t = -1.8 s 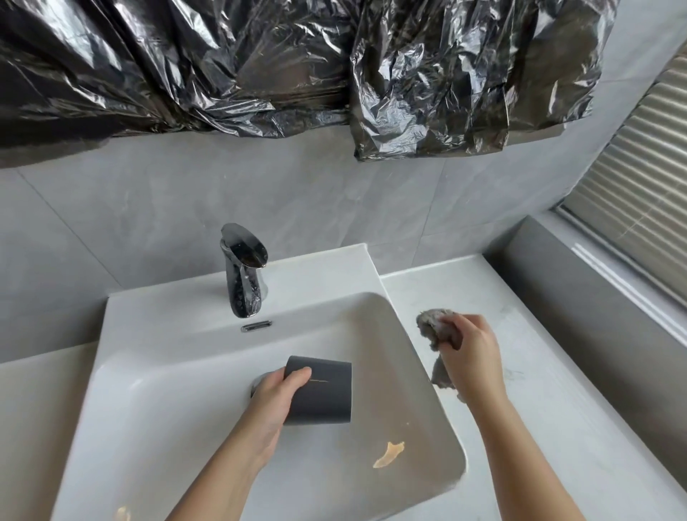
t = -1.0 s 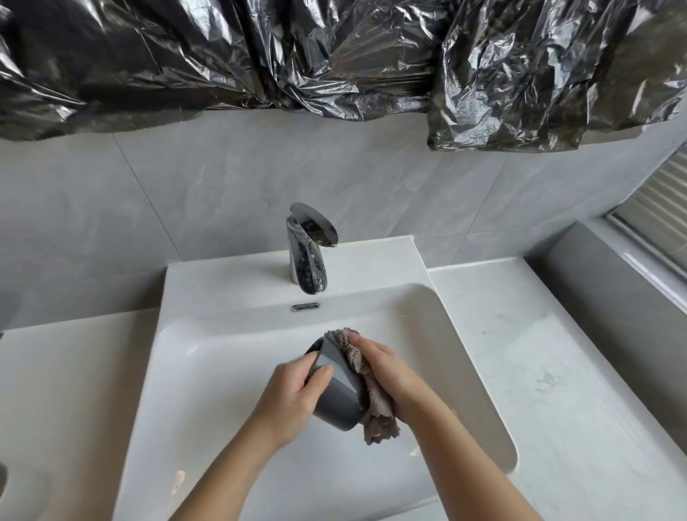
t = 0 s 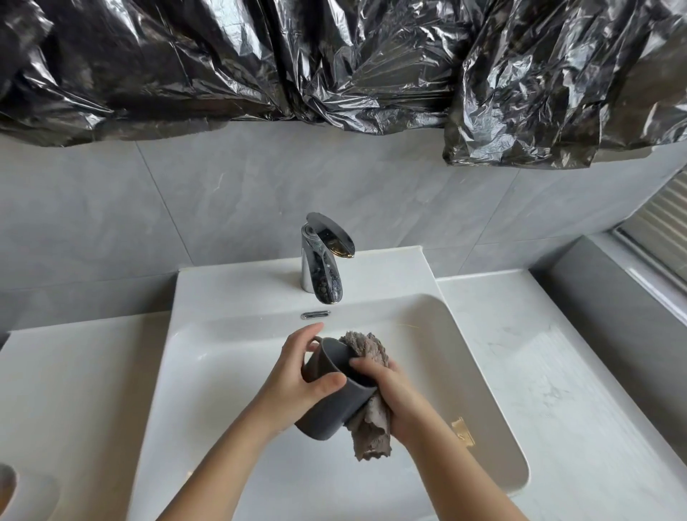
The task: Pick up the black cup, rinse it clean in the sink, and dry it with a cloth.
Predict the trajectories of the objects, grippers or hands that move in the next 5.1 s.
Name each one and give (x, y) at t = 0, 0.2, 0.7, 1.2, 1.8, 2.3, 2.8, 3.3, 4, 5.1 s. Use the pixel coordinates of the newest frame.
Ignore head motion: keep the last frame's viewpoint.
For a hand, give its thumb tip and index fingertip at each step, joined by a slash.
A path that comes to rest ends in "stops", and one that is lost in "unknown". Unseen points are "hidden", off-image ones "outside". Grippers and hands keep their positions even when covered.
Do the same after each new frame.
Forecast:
black mug: (334, 390) (321, 389) (307, 385) (302, 384) (310, 373) (317, 371) (316, 364) (314, 365) (305, 370) (311, 351)
gray cloth: (370, 397) (361, 398) (349, 382) (345, 385) (336, 365) (345, 385) (341, 383) (334, 381) (343, 356) (341, 371)
left hand: (348, 382)/(327, 326) (310, 344)/(304, 348) (293, 354)/(316, 364) (293, 352)/(312, 374) (304, 340)/(316, 356) (311, 347)/(313, 348) (288, 338)/(310, 336) (294, 332)/(310, 338) (297, 337)/(311, 343) (300, 331)/(304, 323)
right hand: (349, 359)/(342, 362) (346, 378)/(340, 365) (329, 388)/(317, 353) (358, 404)/(335, 375) (334, 382)/(320, 389) (325, 409)/(321, 387) (324, 406)/(323, 388) (324, 410)/(335, 399) (343, 394)/(311, 381) (317, 388)/(308, 373)

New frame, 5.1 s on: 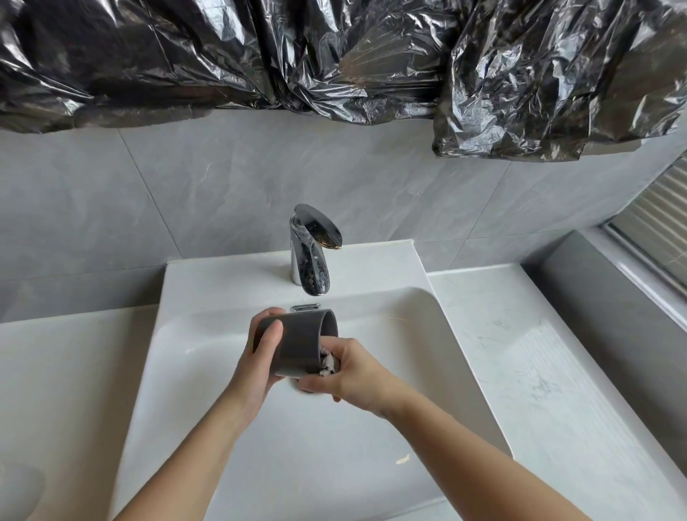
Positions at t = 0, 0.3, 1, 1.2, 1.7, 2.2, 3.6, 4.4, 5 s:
black mug: (297, 343) (291, 354) (294, 351) (296, 347) (295, 345) (292, 347) (277, 372) (274, 380) (281, 374)
gray cloth: (327, 363) (324, 378) (329, 367) (334, 366) (336, 365) (335, 362) (351, 333) (313, 378) (315, 386)
left hand: (286, 322)/(291, 315) (286, 319)/(304, 342) (275, 324)/(286, 323) (283, 320)/(305, 335) (286, 333)/(288, 313) (285, 339)/(284, 319) (241, 332)/(227, 356) (258, 327)/(241, 354) (263, 319)/(247, 357)
right hand: (303, 379)/(294, 364) (310, 386)/(326, 387) (299, 398)/(286, 372) (317, 382)/(299, 372) (314, 384)/(293, 370) (300, 382)/(288, 360) (369, 342)/(359, 338) (310, 375)/(307, 337) (318, 371)/(326, 386)

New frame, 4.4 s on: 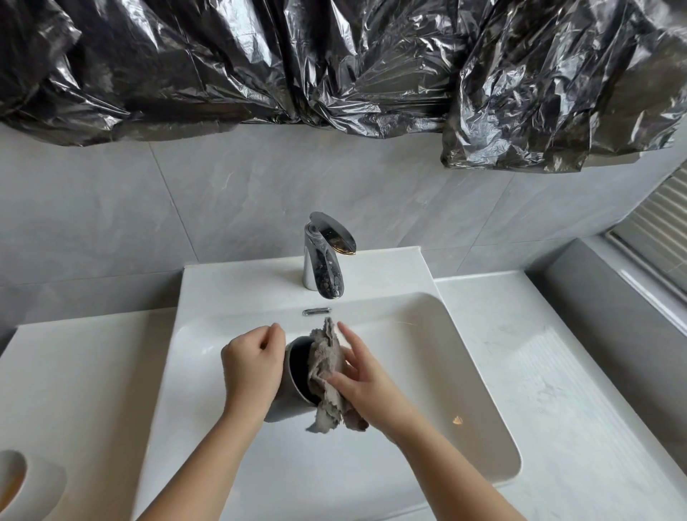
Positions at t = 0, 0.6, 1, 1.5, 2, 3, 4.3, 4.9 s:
black mug: (292, 379) (299, 373) (294, 374) (303, 388) (323, 345) (318, 369) (309, 373) (315, 367)
gray cloth: (328, 378) (329, 386) (329, 382) (325, 398) (364, 371) (371, 368) (326, 357) (340, 378)
left hand: (276, 329)/(261, 353) (282, 321)/(267, 356) (278, 321)/(261, 348) (299, 324)/(282, 346) (322, 374)/(318, 318) (311, 350)/(327, 366) (307, 335)/(311, 347) (312, 345)/(313, 345)
right hand: (325, 375)/(322, 339) (331, 372)/(340, 386) (333, 372)/(329, 351) (309, 422)/(311, 400) (329, 349)/(324, 341) (337, 373)/(340, 361) (327, 370)/(309, 337) (339, 374)/(335, 340)

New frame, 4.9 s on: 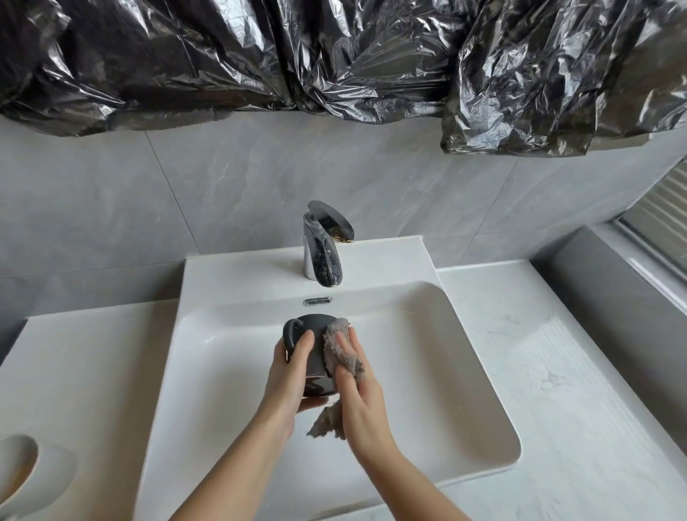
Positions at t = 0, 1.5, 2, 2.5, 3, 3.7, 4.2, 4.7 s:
black mug: (315, 356) (312, 347) (309, 348) (319, 347) (312, 351) (305, 347) (307, 347) (288, 365)
gray cloth: (339, 365) (338, 346) (336, 348) (348, 345) (344, 361) (337, 351) (342, 354) (316, 376)
left hand: (311, 333)/(313, 334) (296, 296)/(306, 318) (283, 297)/(297, 322) (291, 297)/(302, 317) (293, 305)/(296, 330) (279, 304)/(304, 324) (281, 311)/(312, 322) (293, 317)/(299, 346)
right hand: (338, 362)/(334, 328) (325, 347)/(331, 310) (324, 347)/(331, 306) (343, 336)/(331, 340) (338, 331)/(339, 363) (335, 339)/(327, 368) (337, 350)/(320, 322) (322, 368)/(323, 317)

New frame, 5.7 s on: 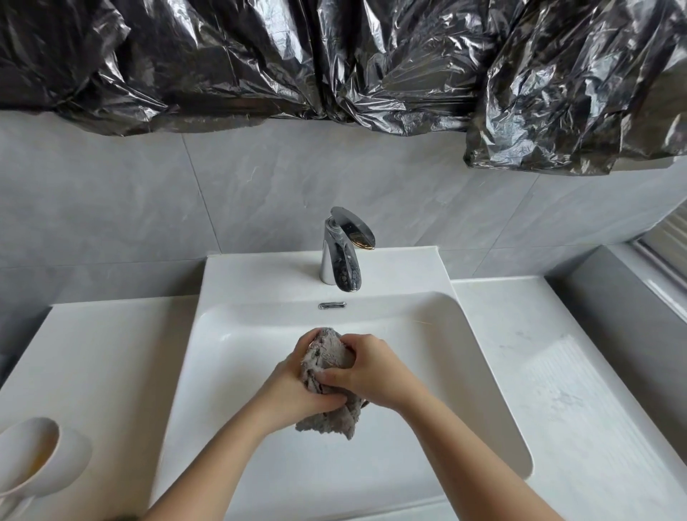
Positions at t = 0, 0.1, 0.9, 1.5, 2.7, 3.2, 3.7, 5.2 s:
black mug: (343, 392) (354, 388) (340, 376) (363, 389) (378, 358) (345, 346) (348, 353) (498, 340)
gray cloth: (328, 385) (327, 382) (300, 353) (332, 376) (302, 384) (328, 396) (317, 397) (376, 371)
left hand: (341, 396)/(335, 335) (340, 395)/(338, 354) (306, 367)/(325, 342) (324, 388)/(356, 361) (300, 345)/(309, 353) (298, 344)/(333, 359) (295, 348)/(323, 351) (378, 350)/(380, 360)
right hand: (316, 376)/(332, 367) (322, 369)/(327, 348) (366, 345)/(355, 352) (360, 359)/(373, 371) (411, 341)/(431, 368) (377, 358)/(351, 385) (378, 365)/(366, 411) (508, 354)/(491, 359)

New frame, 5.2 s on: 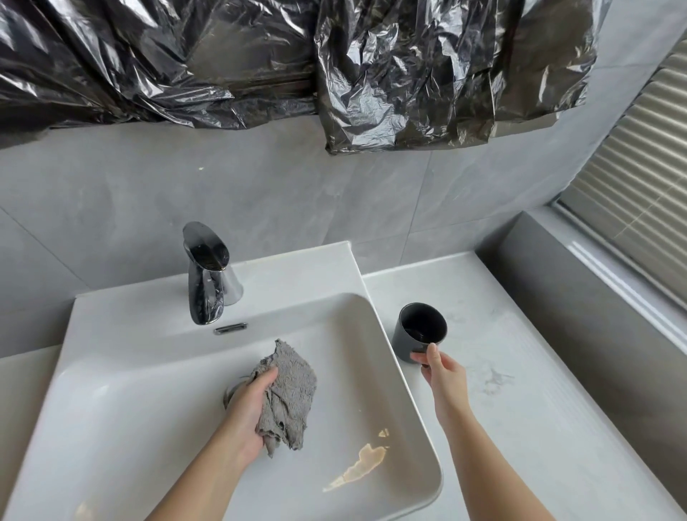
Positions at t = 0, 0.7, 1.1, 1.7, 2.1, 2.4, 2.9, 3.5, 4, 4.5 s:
gray cloth: (283, 395) (272, 398) (268, 389) (224, 401) (246, 400) (223, 393) (238, 395) (243, 420) (254, 436) (255, 407)
left hand: (281, 372)/(290, 380) (276, 373)/(286, 374) (246, 381)/(257, 372) (230, 433)/(229, 353) (217, 412)/(233, 368) (212, 401)/(227, 353) (239, 389)/(242, 391) (211, 433)/(235, 406) (240, 458)/(237, 458) (243, 402)/(263, 372)
right hand: (428, 347)/(411, 355) (419, 347)/(426, 331) (281, 388)/(283, 377) (225, 384)/(197, 389) (292, 428)/(269, 376) (212, 428)/(222, 427) (234, 403)/(223, 397) (226, 468)/(235, 445) (273, 427)/(266, 413) (242, 443)/(243, 434)

